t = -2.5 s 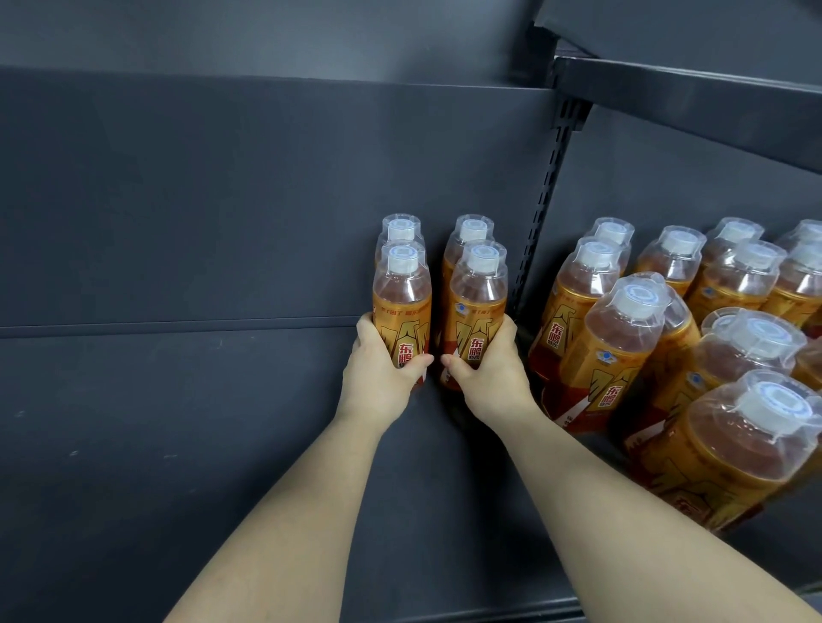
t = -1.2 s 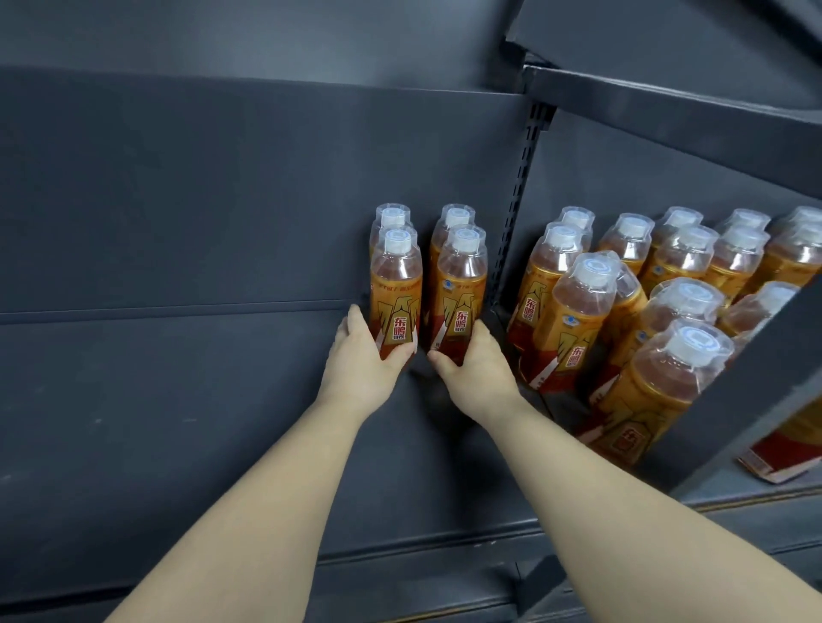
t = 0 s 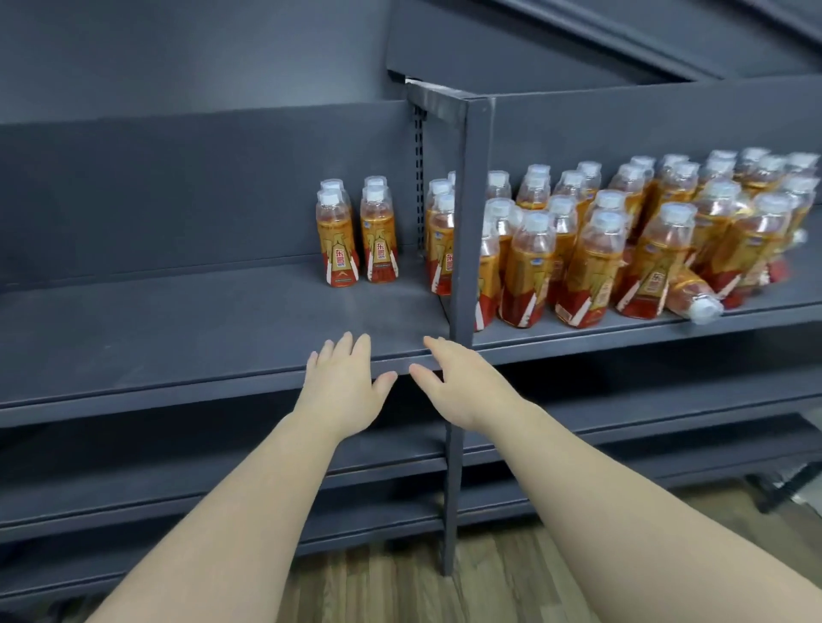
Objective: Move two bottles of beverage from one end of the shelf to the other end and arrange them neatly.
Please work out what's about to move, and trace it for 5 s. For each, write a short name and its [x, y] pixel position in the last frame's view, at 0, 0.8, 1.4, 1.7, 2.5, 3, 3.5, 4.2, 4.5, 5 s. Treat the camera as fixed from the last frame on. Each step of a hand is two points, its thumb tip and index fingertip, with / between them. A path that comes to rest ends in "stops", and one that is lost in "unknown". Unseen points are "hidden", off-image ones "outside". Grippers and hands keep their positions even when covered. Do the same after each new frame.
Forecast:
orange drink bottle with clear cap: [528, 270] [528, 270] [528, 270] [528, 270] [527, 268] [542, 271] [573, 292] [465, 343] [358, 351] [299, 332]
orange drink bottle with clear cap: [592, 270] [592, 270] [592, 270] [592, 270] [589, 269] [596, 273] [633, 283] [531, 339] [434, 348] [378, 321]
left hand: [391, 368]/[364, 334] [527, 409]/[511, 369] [571, 347]/[543, 305] [564, 326]/[533, 288] [551, 283]/[496, 263] [564, 287]/[519, 269] [599, 312]/[549, 283] [487, 364]/[445, 339] [383, 370]/[339, 346] [326, 349]/[281, 330]
right hand: [412, 363]/[425, 331] [568, 401]/[598, 371] [601, 342]/[619, 316] [600, 321]/[617, 290] [568, 290]/[600, 265] [575, 292]/[605, 271] [608, 306]/[641, 283] [509, 366]/[542, 333] [412, 377]/[447, 340] [358, 348]/[391, 310]

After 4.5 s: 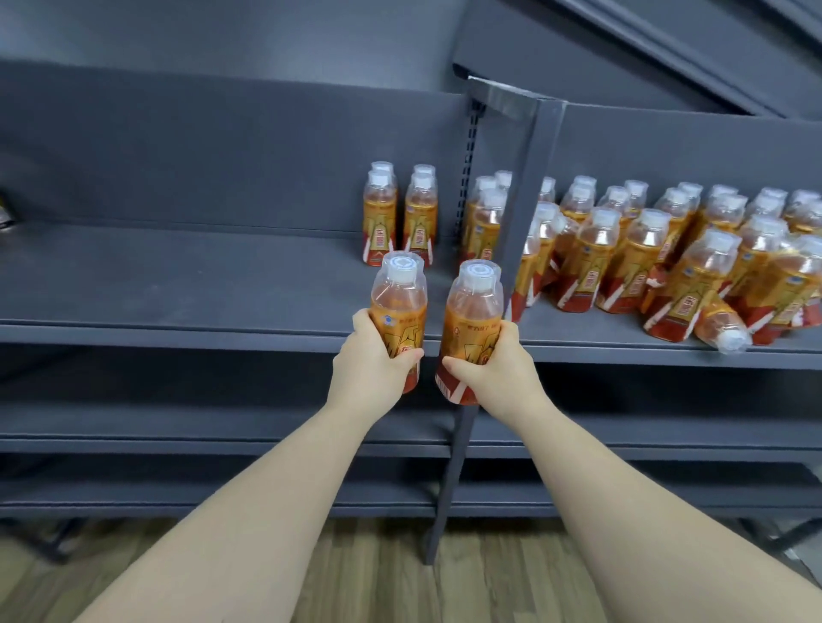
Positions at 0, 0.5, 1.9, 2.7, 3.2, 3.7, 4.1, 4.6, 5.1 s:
orange drink bottle with clear cap: [398, 322] [345, 296] [378, 240] [378, 233] stops
orange drink bottle with clear cap: [470, 331] [419, 299] [426, 243] stops
left hand: [419, 344]/[380, 315] [368, 316]/[327, 292] [392, 255]/[368, 240] [388, 251]/[364, 226] [384, 256]/[368, 240] [382, 258]/[367, 240] [382, 257]/[366, 238] [381, 259]/[365, 244] [384, 259]/[363, 246]
right hand: [445, 355]/[483, 326] [397, 320]/[432, 291] [409, 255]/[436, 243] [399, 247]/[429, 233] [405, 258]/[429, 243] [404, 257]/[430, 244] [403, 258]/[429, 244] [405, 260]/[430, 246] [401, 263]/[428, 251]

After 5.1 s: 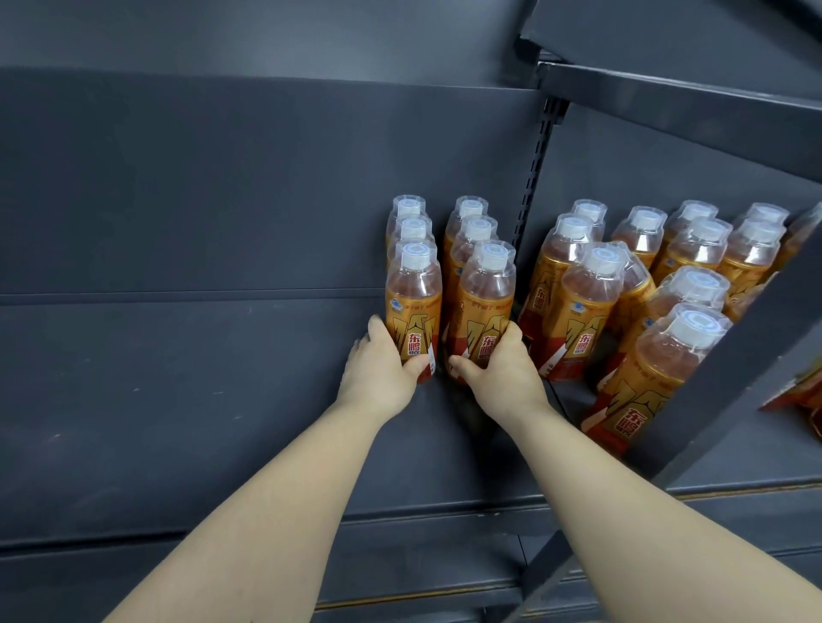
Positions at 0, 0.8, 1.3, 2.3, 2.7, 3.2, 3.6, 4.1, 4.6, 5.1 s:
orange drink bottle with clear cap: hidden [740, 344] [740, 344] [740, 344] [740, 344] [740, 344] [740, 344] [740, 340] [730, 338] [779, 375]
left hand: [425, 354]/[389, 329] [463, 449]/[418, 385] [573, 611]/[498, 508] outside/[801, 518] outside outside/[797, 372] [812, 401]/[741, 333] [783, 373]/[694, 322] [776, 358]/[696, 329] outside/[748, 364]
right hand: [452, 357]/[488, 333] [476, 464]/[488, 394] [590, 614]/[582, 506] outside outside outside outside outside outside outside

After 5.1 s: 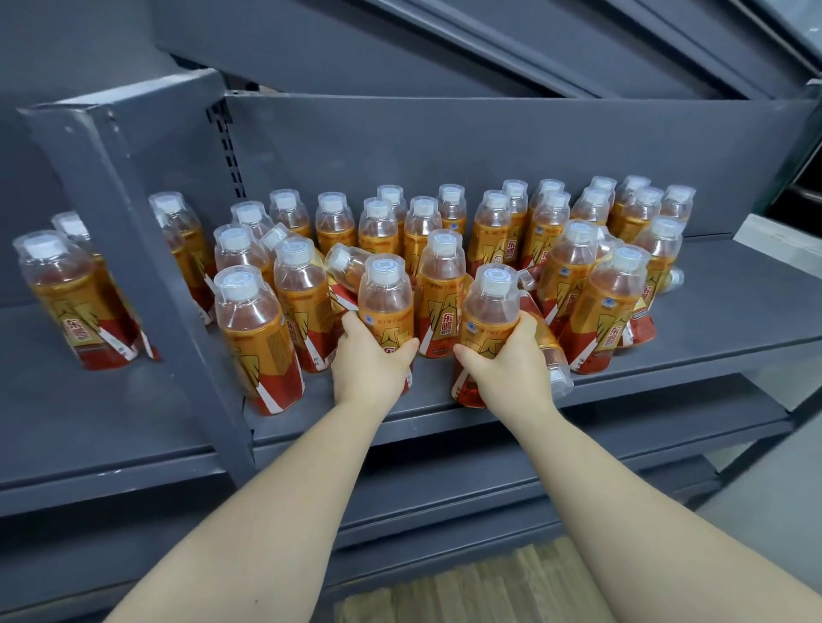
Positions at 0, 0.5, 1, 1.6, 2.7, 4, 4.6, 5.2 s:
orange drink bottle with clear cap: [387, 322] [386, 386] [290, 461] outside outside [44, 340] [53, 334] [55, 332]
orange drink bottle with clear cap: [487, 335] [472, 395] [381, 459] [79, 536] [110, 370] [137, 332] stops
left hand: [416, 335]/[363, 316] [419, 402]/[362, 373] [324, 480]/[260, 440] outside [20, 393]/outside [79, 359]/[24, 332] [87, 353]/[36, 326] [91, 353]/[37, 329]
right hand: [455, 342]/[503, 310] [441, 409]/[484, 366] [345, 477]/[392, 422] [24, 568]/[109, 482] [69, 386]/[139, 328] [106, 360]/[161, 314] [109, 354]/[165, 308] [110, 354]/[161, 311]

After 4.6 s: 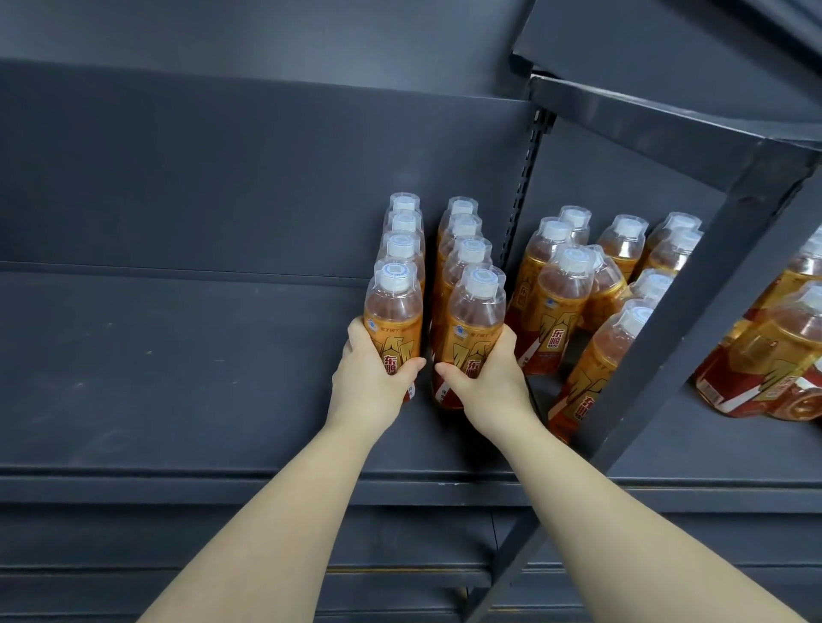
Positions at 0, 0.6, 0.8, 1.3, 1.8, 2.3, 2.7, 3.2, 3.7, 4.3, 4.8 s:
left hand: [421, 356]/[369, 320] [423, 356]/[369, 323] [423, 357]/[369, 323] [424, 359]/[370, 324] [402, 387]/[344, 333] [398, 444]/[364, 378] [425, 524]/[386, 440] outside/[584, 577] outside/[807, 581] outside/[776, 482] [806, 473]/[754, 397]
right hand: [440, 360]/[484, 321] [440, 360]/[482, 323] [440, 362]/[482, 323] [439, 362]/[481, 324] [438, 395]/[478, 355] [430, 450]/[459, 392] [454, 540]/[471, 452] outside/[704, 597] outside outside outside

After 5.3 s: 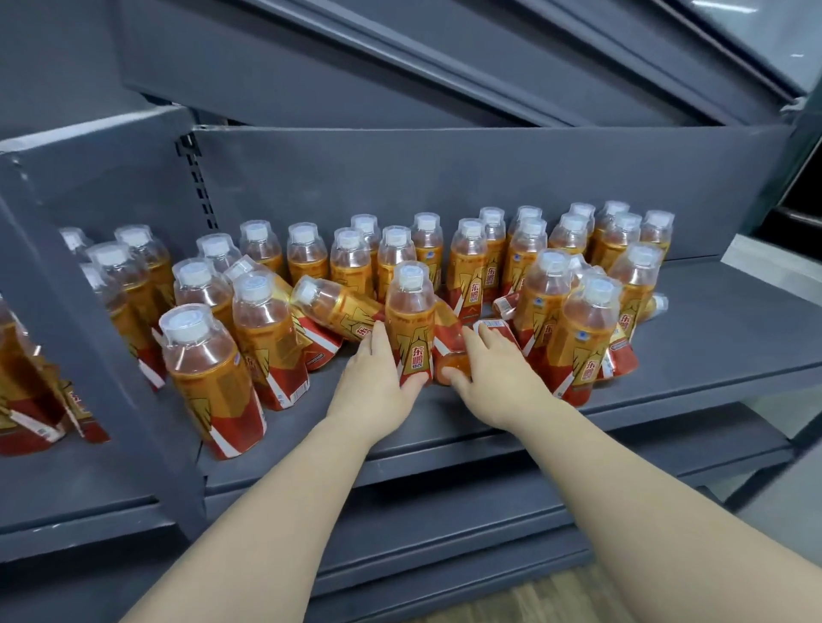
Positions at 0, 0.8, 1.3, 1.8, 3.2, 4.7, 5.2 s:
orange drink bottle with clear cap: [410, 324] [410, 324] [354, 338] [345, 339] [334, 343] [335, 380] [213, 542]
orange drink bottle with clear cap: [347, 312] [347, 312] [347, 312] [358, 314] [391, 332] [400, 379] [279, 561]
left hand: [427, 371]/[384, 316] [437, 337]/[383, 299] [379, 349]/[326, 316] [369, 354]/[317, 320] [360, 361]/[299, 321] [368, 397]/[305, 350] [248, 576]/[183, 484]
right hand: [442, 363]/[465, 321] [457, 346]/[469, 310] [394, 341]/[405, 294] [357, 341]/[356, 291] [368, 351]/[404, 317] [373, 400]/[412, 357] [258, 565]/[323, 506]

